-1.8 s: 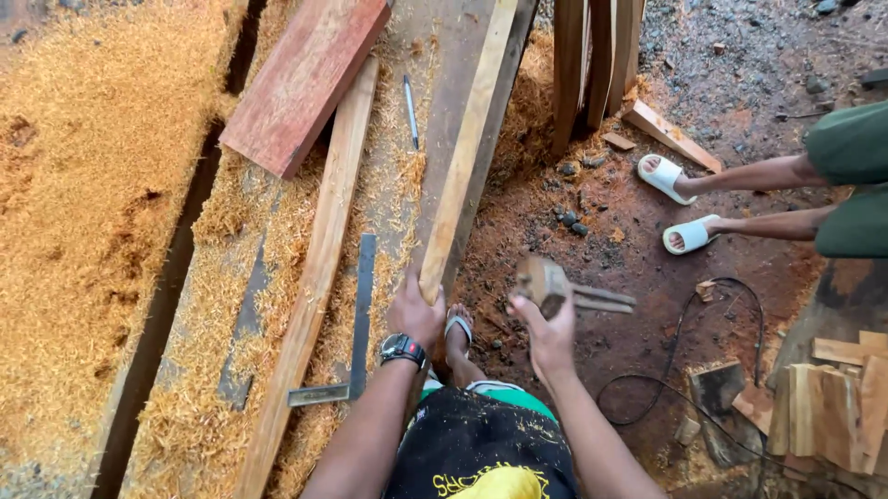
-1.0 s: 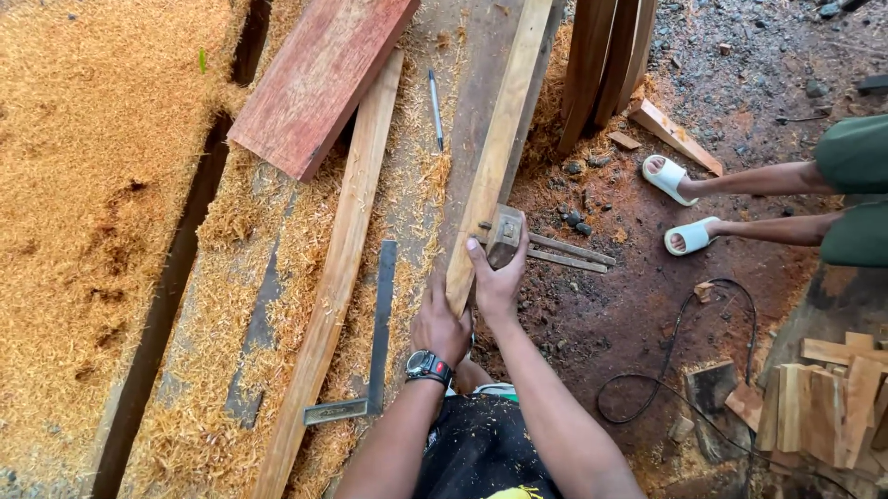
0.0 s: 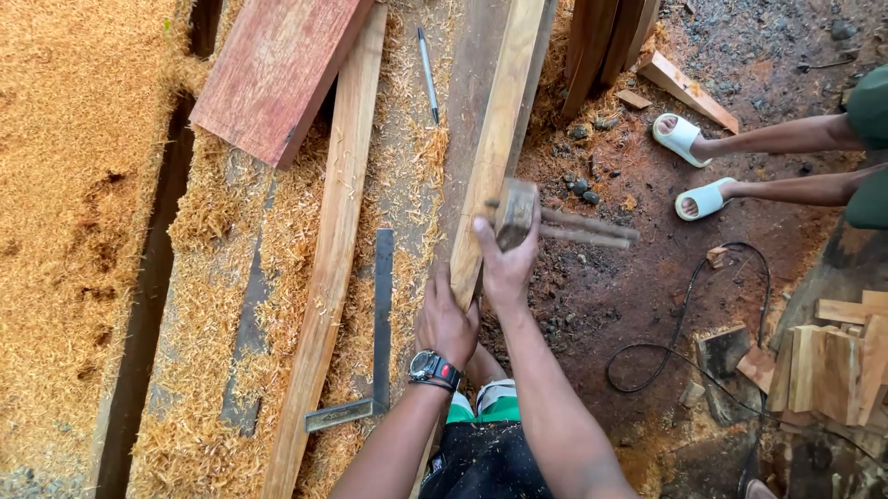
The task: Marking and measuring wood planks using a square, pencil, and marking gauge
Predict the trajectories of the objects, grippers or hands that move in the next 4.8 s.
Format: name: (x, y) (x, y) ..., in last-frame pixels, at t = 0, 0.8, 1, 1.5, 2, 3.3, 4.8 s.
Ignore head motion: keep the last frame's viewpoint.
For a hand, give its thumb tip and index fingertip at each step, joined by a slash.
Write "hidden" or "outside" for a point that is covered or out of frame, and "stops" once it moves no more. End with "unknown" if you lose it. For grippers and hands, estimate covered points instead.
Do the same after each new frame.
wooden marking gauge: (527, 216) (532, 202) (532, 201) (527, 198) (536, 172) (524, 220) (665, 342)
long pale curved wood plank: (469, 249) (470, 254) (470, 254) (469, 255) (469, 252) (466, 255) (476, 282)
left hand: (470, 302)/(445, 264) (474, 304)/(446, 266) (471, 306)/(446, 266) (472, 309)/(447, 267) (467, 306)/(444, 266) (471, 309)/(445, 267) (488, 312)/(452, 294)
right hand: (473, 220)/(533, 188) (471, 203)/(533, 175) (474, 201)/(539, 172) (473, 201)/(545, 168) (480, 182)/(552, 153) (470, 229)/(530, 195) (607, 337)/(665, 315)

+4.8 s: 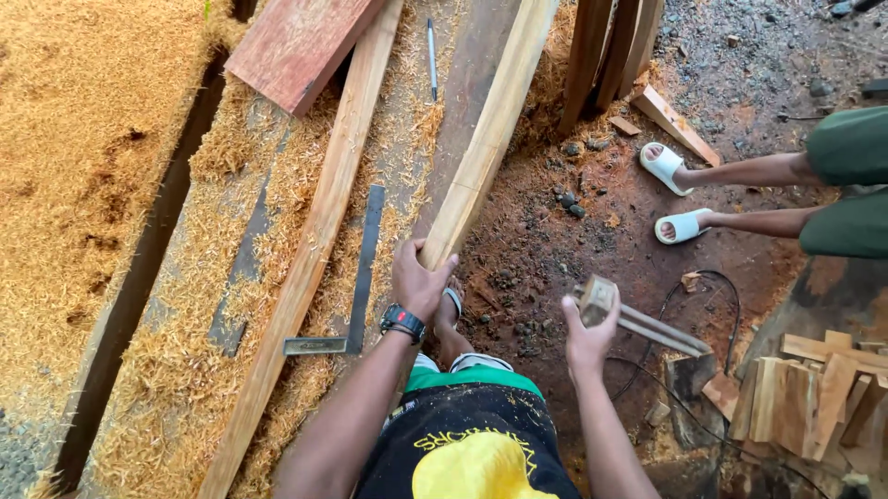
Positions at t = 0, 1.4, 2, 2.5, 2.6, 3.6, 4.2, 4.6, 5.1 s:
wooden marking gauge: (610, 306) (612, 397) (569, 485) (623, 425) (625, 417) (595, 434) (597, 424) (585, 422) (567, 427)
metal try square: (362, 284) (355, 280) (348, 255) (343, 245) (345, 242) (412, 182) (375, 165) (370, 161) (365, 161)
long pale curved wood plank: (448, 229) (433, 205) stops
left hand: (457, 260)/(428, 243) (406, 265)/(374, 254) (358, 268)/(341, 256) (364, 242)/(354, 228) (367, 239)/(358, 228) (463, 185)/(429, 182) (419, 155)/(409, 154) (400, 159)/(371, 172) unknown
right hand: (560, 298)/(614, 284) (569, 383)/(609, 374) (544, 454)/(560, 461) (590, 403)/(611, 406) (593, 399)/(620, 403) (574, 407)/(593, 428) (572, 397)/(590, 410) (559, 390)/(590, 404) (550, 398)/(575, 423)

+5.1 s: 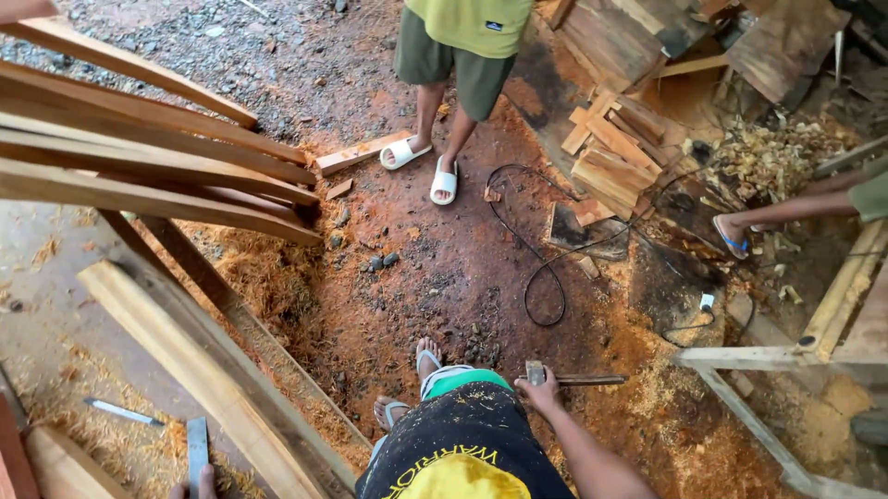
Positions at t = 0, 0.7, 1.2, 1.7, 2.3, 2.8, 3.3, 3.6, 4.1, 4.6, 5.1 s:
wooden marking gauge: (544, 374) (536, 380) (455, 298) (91, 338) (45, 328) stops
metal try square: (198, 474) (197, 479) outside outside (307, 445) (318, 483) (325, 395) (306, 363) (307, 358) (312, 367) (310, 372)
slim silver pen: (125, 412) (125, 412) (125, 412) (125, 412) (125, 412) (88, 389) (202, 363) (175, 389) (154, 395) (164, 401) (157, 404)
right hand: (513, 378)/(547, 361) (501, 376)/(538, 372) (435, 326)/(444, 290) (119, 358)/(103, 341) (122, 378)/(147, 359) (113, 383)/(129, 382) (224, 339)/(195, 362) (199, 380)/(194, 393) (178, 390)/(179, 398) (189, 393)/(191, 400) (180, 393)/(182, 402)

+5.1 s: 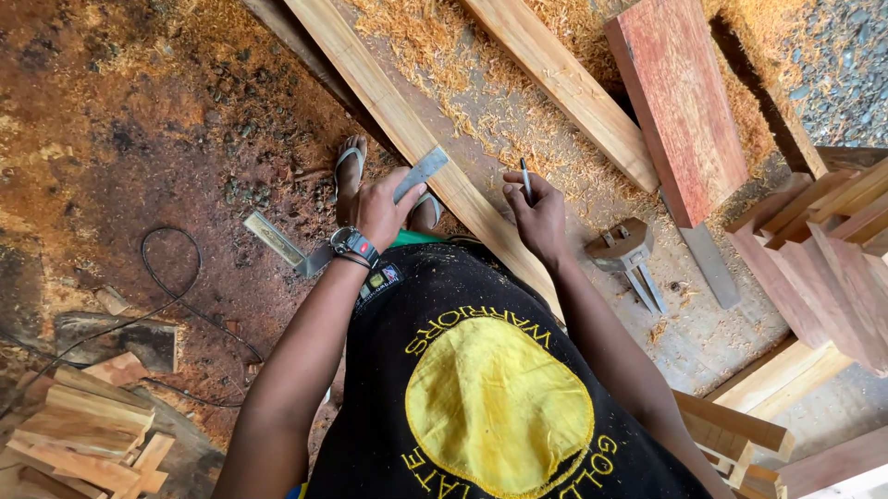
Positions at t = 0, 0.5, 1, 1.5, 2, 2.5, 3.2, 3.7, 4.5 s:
slim silver pen: (526, 179) (489, 180) (478, 174) (465, 163) (463, 164) (466, 164) (466, 163) (478, 197) (471, 201)
left hand: (421, 186)/(412, 171) (430, 198)/(422, 185) (432, 197)/(425, 189) (422, 187)/(411, 175) stops
right hand: (506, 188)/(505, 177) (474, 187)/(472, 171) (459, 184)/(458, 168) (450, 183)/(452, 161) (446, 181)/(448, 160) (447, 182)/(449, 156) (446, 180)/(450, 154) (454, 185)/(450, 178) (449, 188)/(449, 188)

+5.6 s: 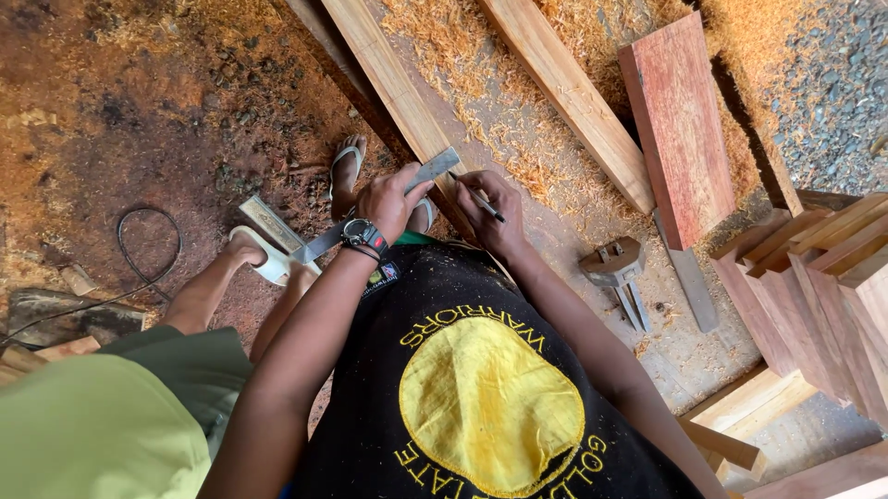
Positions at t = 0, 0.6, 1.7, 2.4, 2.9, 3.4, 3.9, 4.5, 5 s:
metal try square: (380, 207) (380, 207) (379, 207) (380, 207) (380, 207) (380, 205) (379, 206) (377, 206) (439, 110)
slim silver pen: (479, 200) (477, 199) (486, 193) (484, 194) (484, 195) (483, 194) (483, 196) (511, 190) (576, 207)
left hand: (430, 184)/(417, 165) (431, 184)/(418, 163) (431, 185)/(420, 165) (430, 184)/(418, 165) (430, 185)/(419, 165) (429, 184)/(417, 164) (429, 184)/(417, 165) (432, 186)/(420, 167) (496, 176)/(507, 161)
right hand: (457, 183)/(458, 183) (457, 182)/(457, 183) (464, 178)/(465, 175) (464, 179)/(464, 177) (463, 179)/(464, 177) (463, 179)/(463, 178) (463, 180)/(464, 179) (485, 179)/(490, 180) (626, 242)/(631, 235)

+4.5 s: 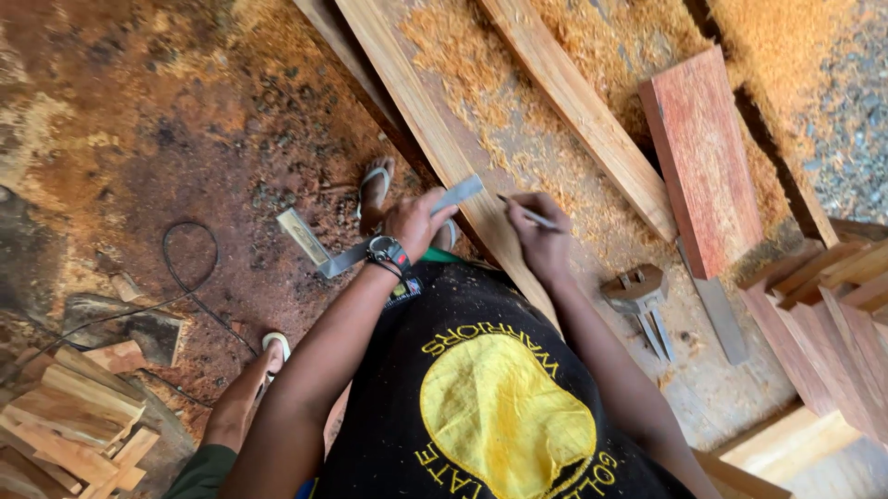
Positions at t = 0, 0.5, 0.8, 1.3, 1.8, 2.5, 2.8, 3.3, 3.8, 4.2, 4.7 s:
wooden marking gauge: (640, 297) (640, 297) (635, 299) (646, 319) (557, 381) (545, 353) (523, 362) (504, 323) (412, 239) (397, 221) (450, 226)
metal try square: (404, 227) (464, 138) (481, 139) (500, 144) stops
slim silver pen: (533, 215) (597, 231) stops
long pale curved wood plank: (441, 154) (441, 154) (441, 154) (441, 154) (440, 119) (443, 146) (441, 142) (427, 125) (427, 125) (427, 125) (403, 118)
left hand: (457, 209)/(445, 191) (518, 201)/(530, 186) (520, 202)/(541, 193) (452, 204)/(495, 179) (451, 193)/(486, 173) (444, 181)/(481, 164) (443, 182)/(480, 164) (507, 275)/(512, 257) (422, 240)/(445, 239) (383, 108)/(426, 89) (362, 98)/(422, 98)
right hand: (508, 204)/(512, 205) (649, 267)/(654, 261) (623, 344)/(650, 321) (591, 329)/(588, 338) (507, 352)/(497, 359) (513, 314)/(508, 311) (499, 309)/(495, 302) (455, 326)/(475, 321) (404, 245)/(421, 271) (404, 235)/(410, 223) (475, 243)/(475, 249)

